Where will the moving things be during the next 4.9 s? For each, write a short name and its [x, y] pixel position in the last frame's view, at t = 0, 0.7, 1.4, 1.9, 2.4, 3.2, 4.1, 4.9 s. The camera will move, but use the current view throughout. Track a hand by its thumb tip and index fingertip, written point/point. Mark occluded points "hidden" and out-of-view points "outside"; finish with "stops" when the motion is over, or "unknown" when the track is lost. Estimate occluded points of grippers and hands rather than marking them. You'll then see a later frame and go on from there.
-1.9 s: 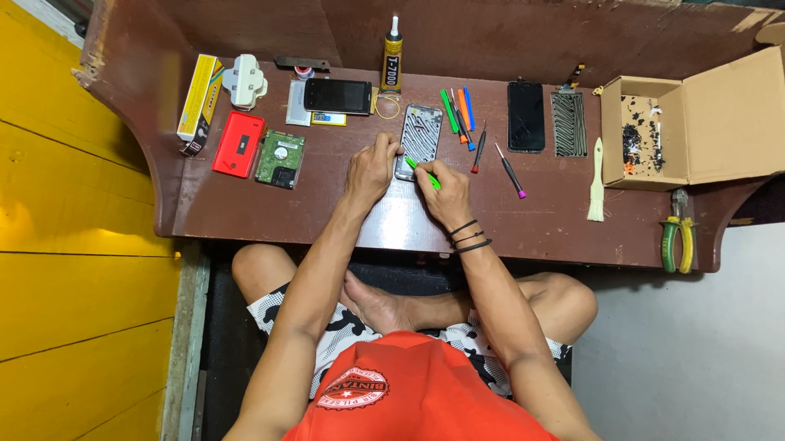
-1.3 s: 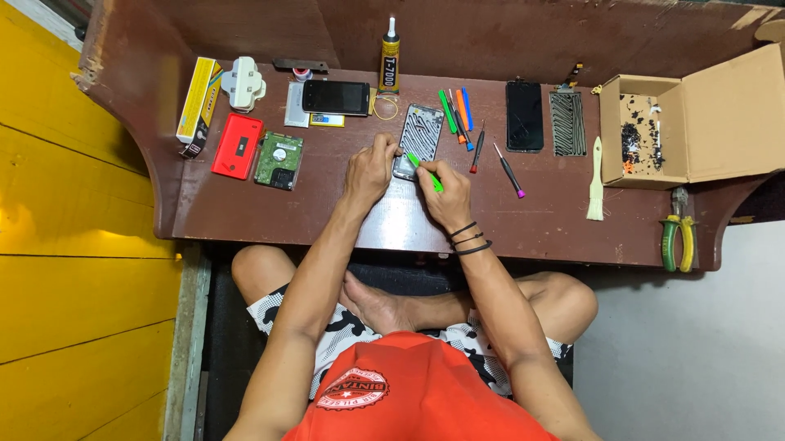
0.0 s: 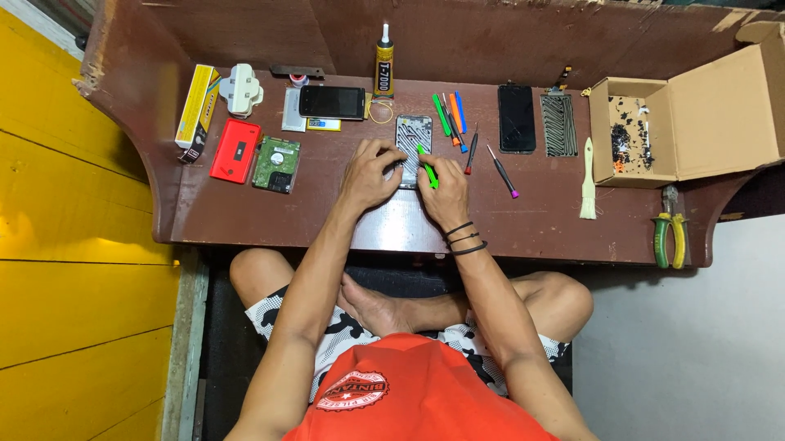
left hand: [401, 170]/[403, 159] [402, 161]/[396, 166] [403, 157]/[396, 156] [402, 150]/[394, 151] [394, 144]/[391, 145] [373, 142]/[382, 136] [407, 174]/[406, 165] [390, 148]/[390, 141]

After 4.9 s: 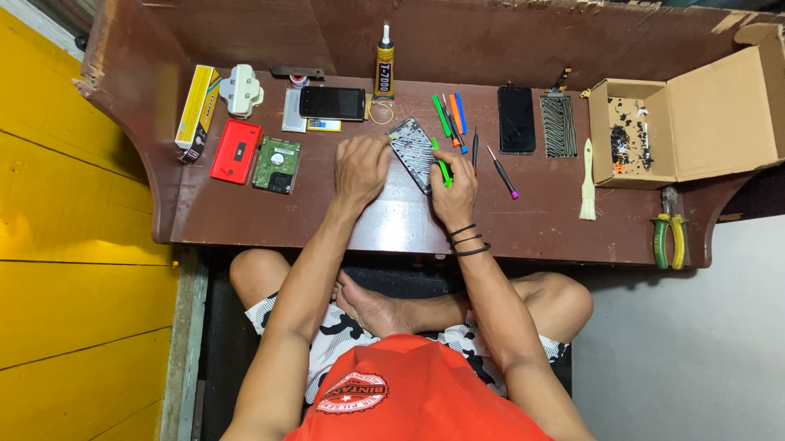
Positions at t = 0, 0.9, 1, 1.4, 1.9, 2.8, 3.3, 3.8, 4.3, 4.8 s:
green plastic pry tool: [442, 163] [439, 176] [443, 184] [435, 189] [442, 189] [434, 189] [448, 183] [439, 192] stops
left hand: [390, 148]/[391, 141] [410, 167]/[412, 144] [411, 168]/[411, 144] [410, 168]/[410, 143] [410, 168]/[410, 145] [411, 170]/[410, 146] stops
right hand: [434, 166]/[433, 155] [431, 172]/[438, 171] [434, 179]/[441, 180] [429, 186]/[433, 189] [435, 184]/[438, 188] [426, 184]/[432, 192] [441, 180]/[444, 179] [433, 188]/[438, 192] stops

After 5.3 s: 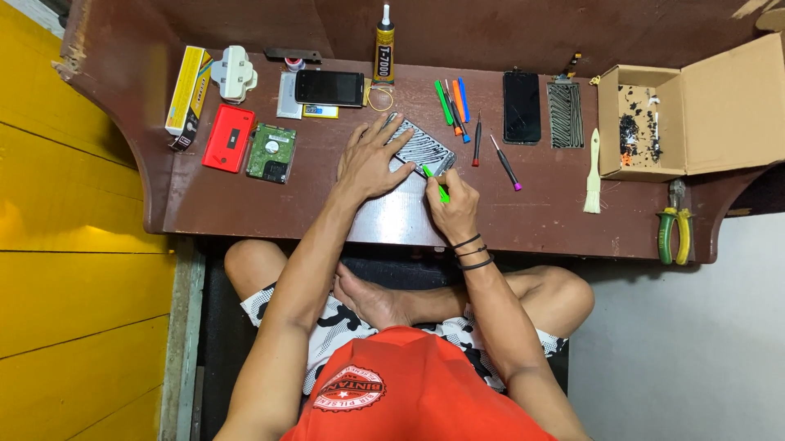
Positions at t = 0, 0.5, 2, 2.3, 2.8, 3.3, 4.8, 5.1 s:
right hand: [431, 180]/[436, 185] [431, 179]/[435, 184] [435, 176]/[440, 183] [432, 177]/[434, 183] [434, 176]/[438, 184] [431, 175]/[434, 182] [443, 173]/[447, 181] [445, 171]/[450, 181]

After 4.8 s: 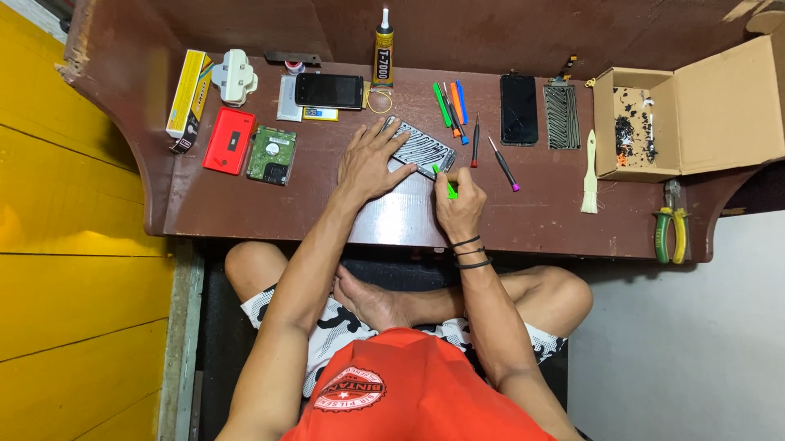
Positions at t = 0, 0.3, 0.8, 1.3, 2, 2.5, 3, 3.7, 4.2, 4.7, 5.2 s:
green plastic pry tool: [445, 183] [447, 181] [453, 176] [463, 176] [463, 172] [461, 173] [456, 170] [454, 169] [451, 168] [449, 162] [441, 169]
left hand: [414, 169]/[408, 135] [413, 168]/[406, 135] [413, 169]/[407, 137] [413, 179]/[410, 131] [361, 131]/[367, 123] [364, 146]/[367, 137] [393, 159]/[388, 140] [410, 180]/[408, 155] [411, 183]/[409, 155] [414, 190]/[414, 157] [413, 191]/[416, 157]
right hand: [442, 175]/[445, 183] [443, 174]/[448, 183] [449, 170]/[451, 176] [459, 167]/[461, 172] [460, 163]/[461, 168] [457, 164]/[459, 169] [450, 167]/[453, 167] [449, 170]/[454, 166] [445, 169]/[445, 160] [441, 157]/[443, 159] [437, 162]/[438, 169]

